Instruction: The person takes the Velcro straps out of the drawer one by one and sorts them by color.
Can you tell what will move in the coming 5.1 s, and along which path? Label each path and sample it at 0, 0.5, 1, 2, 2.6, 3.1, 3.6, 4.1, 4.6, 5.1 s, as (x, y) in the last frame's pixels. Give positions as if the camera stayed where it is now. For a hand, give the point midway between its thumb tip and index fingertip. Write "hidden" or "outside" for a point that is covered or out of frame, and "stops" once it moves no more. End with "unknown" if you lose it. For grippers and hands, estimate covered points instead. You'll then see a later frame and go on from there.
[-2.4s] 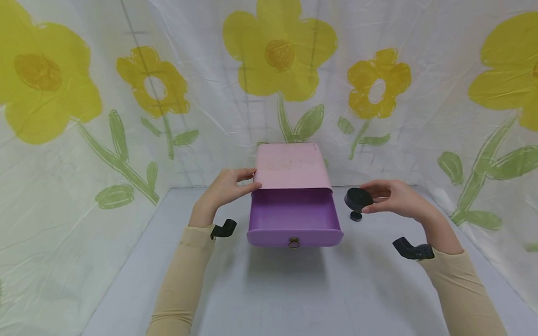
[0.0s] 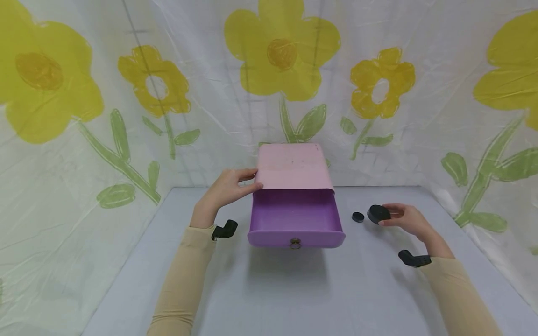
right hand: (378, 214) (378, 216) (376, 217) (373, 217) (374, 217) (379, 212) (375, 209) (366, 208) (358, 209) (342, 219)

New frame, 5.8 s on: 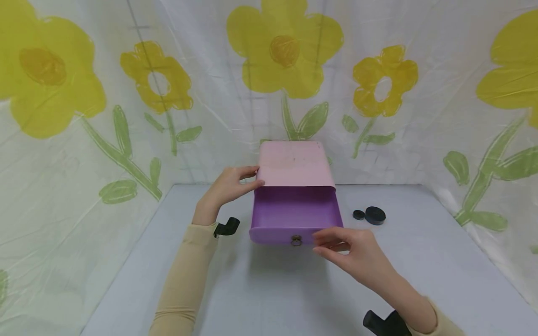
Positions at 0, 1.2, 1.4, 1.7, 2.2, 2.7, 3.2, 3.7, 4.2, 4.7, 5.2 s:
purple plastic drawer: (297, 217) (296, 217) (297, 216) (298, 211) (296, 203) (296, 198) (295, 195) stops
right hand: (311, 247) (296, 249) (297, 247) (298, 240) (296, 226) (295, 216) (295, 210) (294, 206) (294, 204) (295, 203) (301, 212)

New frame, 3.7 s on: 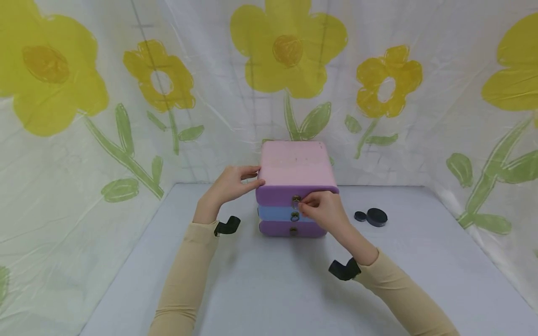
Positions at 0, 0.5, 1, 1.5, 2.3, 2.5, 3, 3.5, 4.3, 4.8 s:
right hand: (296, 207) (296, 205) (297, 204) (303, 213) (291, 221) (290, 222) (292, 223) (292, 226) (293, 237) (293, 245)

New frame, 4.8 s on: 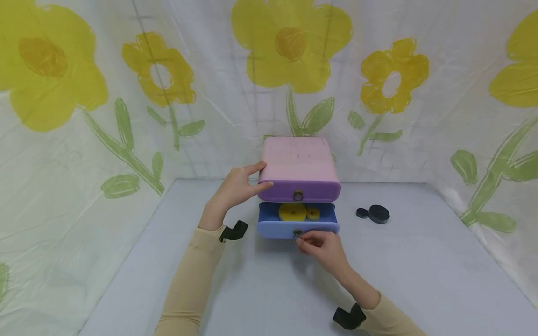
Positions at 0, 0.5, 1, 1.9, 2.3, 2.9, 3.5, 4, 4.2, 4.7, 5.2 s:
right hand: (295, 243) (294, 248) (294, 253) (294, 260) (295, 260) (304, 264) (325, 254) (329, 231) (325, 226) (317, 223) (310, 223)

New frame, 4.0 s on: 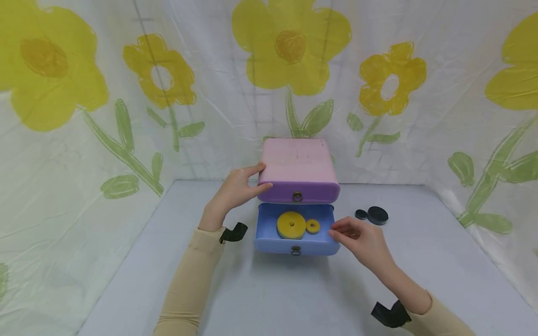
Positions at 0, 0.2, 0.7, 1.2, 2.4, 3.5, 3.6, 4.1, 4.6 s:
small yellow Velcro roll: (313, 226) (313, 226) (313, 226) (313, 226) (314, 225) (315, 224) (316, 223) (324, 220) (339, 217)
right hand: (328, 232) (324, 226) (316, 224) (309, 224) (306, 226) (307, 224) (308, 224) (316, 219) (330, 216)

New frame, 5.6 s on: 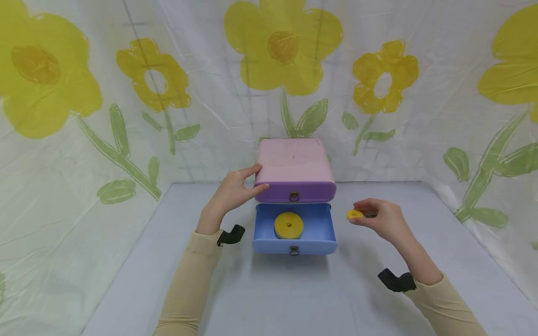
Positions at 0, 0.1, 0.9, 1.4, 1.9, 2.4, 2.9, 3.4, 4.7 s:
small yellow Velcro roll: (355, 216) (356, 216) (363, 219) (364, 224) (363, 228) stops
right hand: (349, 213) (350, 213) (358, 216) (358, 222) (358, 226) (358, 227) (358, 227) (357, 226) (361, 219)

